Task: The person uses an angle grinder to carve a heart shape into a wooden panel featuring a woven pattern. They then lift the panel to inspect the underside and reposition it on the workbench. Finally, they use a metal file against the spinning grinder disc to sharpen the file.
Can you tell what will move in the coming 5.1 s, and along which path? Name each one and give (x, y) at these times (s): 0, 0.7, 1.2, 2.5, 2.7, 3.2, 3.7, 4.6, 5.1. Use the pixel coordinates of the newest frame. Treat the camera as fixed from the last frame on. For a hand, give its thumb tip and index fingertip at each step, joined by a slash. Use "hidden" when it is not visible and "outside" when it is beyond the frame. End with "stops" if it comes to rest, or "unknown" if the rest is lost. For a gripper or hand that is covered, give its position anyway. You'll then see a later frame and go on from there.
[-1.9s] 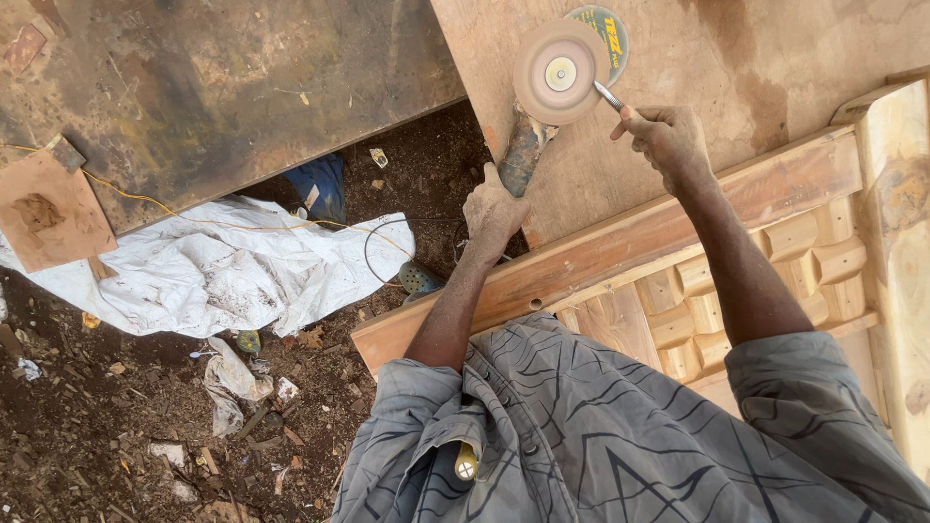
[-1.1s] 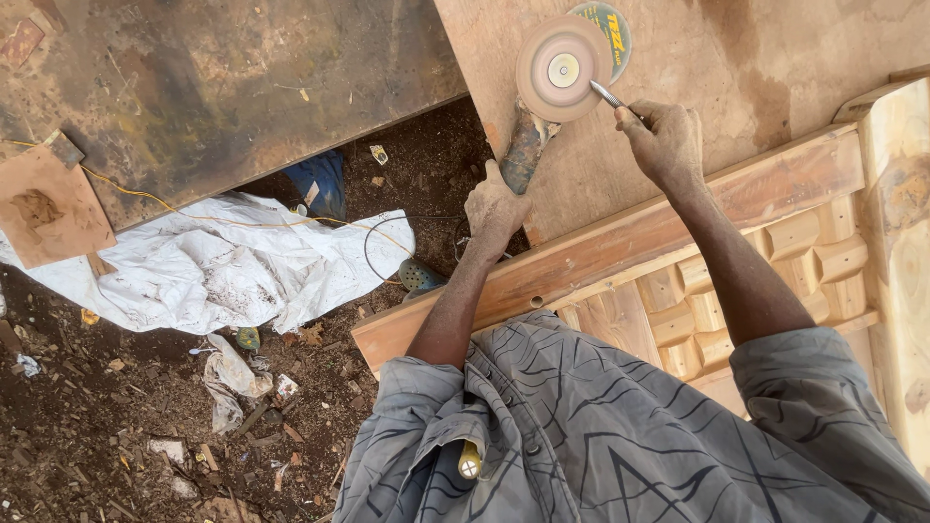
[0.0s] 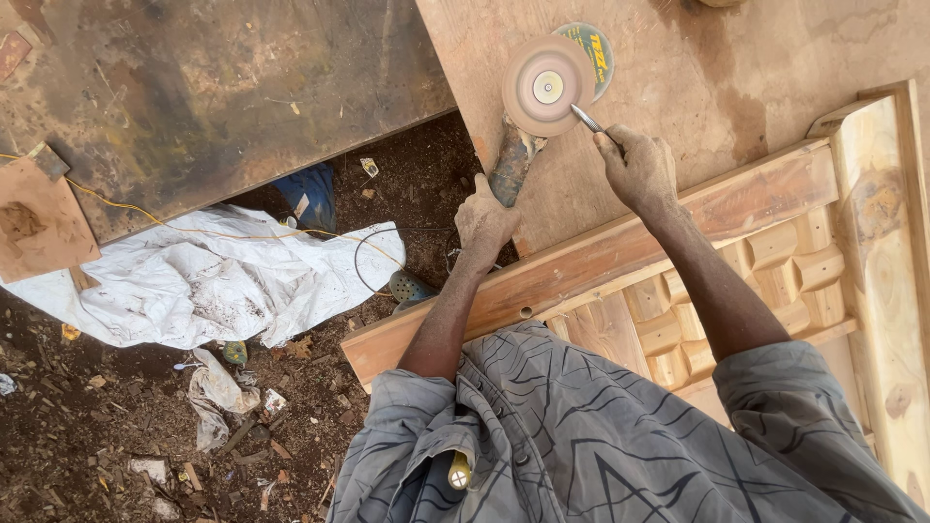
right hand: (599, 136)/(608, 153) (597, 132)/(591, 163) (606, 128)/(594, 169) (606, 131)/(619, 151) (606, 132)/(621, 150) (602, 134)/(613, 152) (608, 123)/(616, 140) (611, 134)/(619, 145) (602, 136)/(607, 148)

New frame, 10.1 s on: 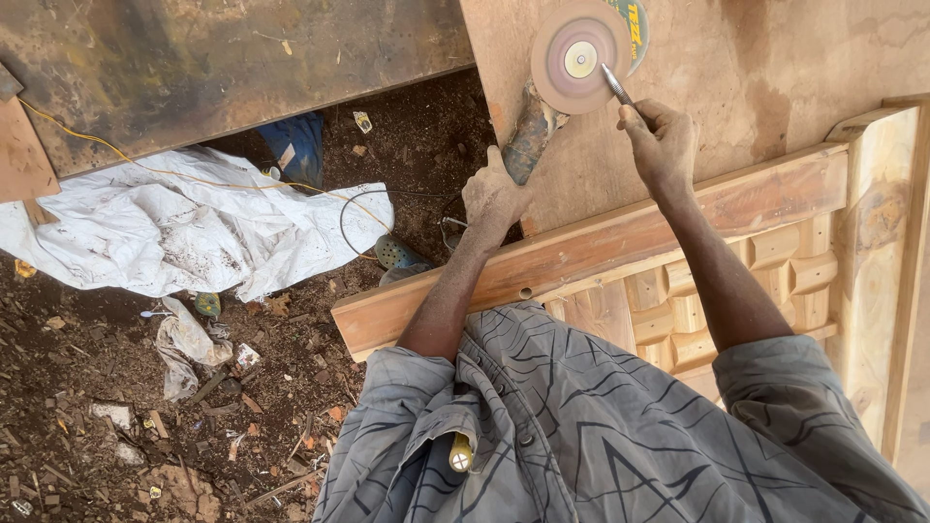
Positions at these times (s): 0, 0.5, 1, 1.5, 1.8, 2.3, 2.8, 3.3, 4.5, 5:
right hand: (625, 107)/(623, 128) (622, 109)/(631, 128) (621, 112)/(610, 137) (624, 109)/(609, 141) (630, 99)/(618, 138) (631, 108)/(625, 137) (636, 104)/(634, 133) (634, 102)/(636, 134) (635, 118)/(648, 127) (645, 122)/(649, 121)

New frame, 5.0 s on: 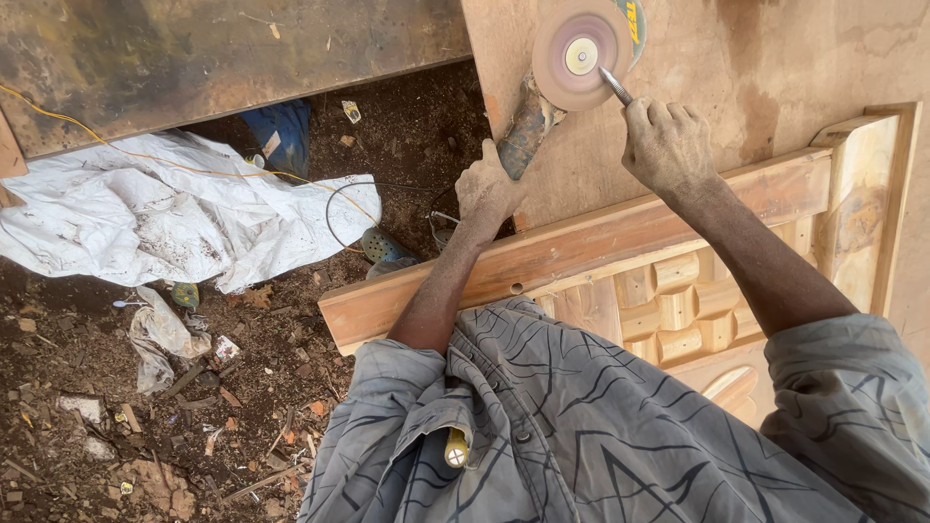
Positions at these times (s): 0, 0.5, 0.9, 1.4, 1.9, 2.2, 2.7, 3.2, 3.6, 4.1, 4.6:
right hand: (638, 118)/(641, 116) (649, 125)/(644, 101) (627, 113)/(641, 109) (627, 98)/(639, 134) (632, 88)/(625, 134) (634, 90)/(629, 126) (636, 97)/(635, 140) (632, 94)/(640, 103) (637, 97)/(644, 97) (639, 93)/(639, 102) (644, 92)/(638, 112)

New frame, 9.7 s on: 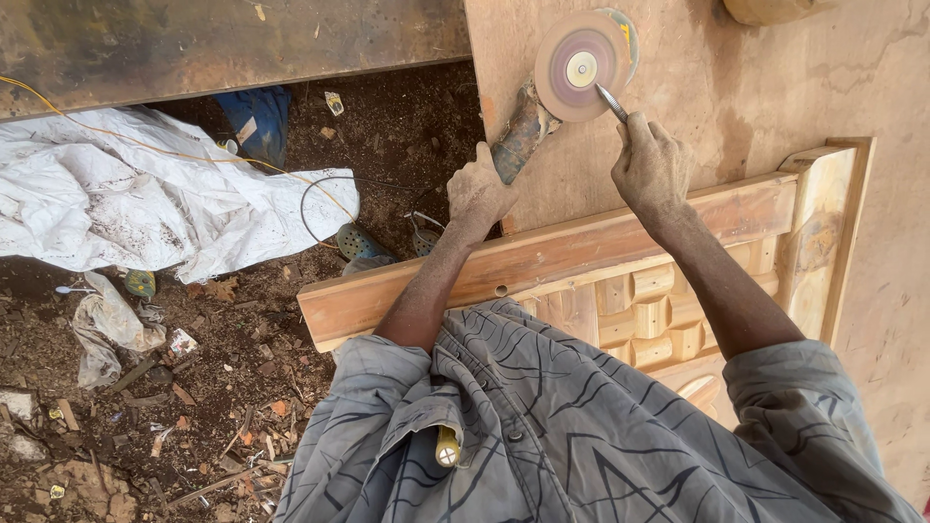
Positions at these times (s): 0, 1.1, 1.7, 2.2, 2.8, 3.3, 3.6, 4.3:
right hand: (624, 129)/(631, 140) (620, 131)/(630, 136) (618, 130)/(628, 136) (617, 131)/(626, 139) (624, 115)/(627, 129) (621, 112)/(617, 140) (623, 109)/(613, 141) (628, 105)/(619, 135)

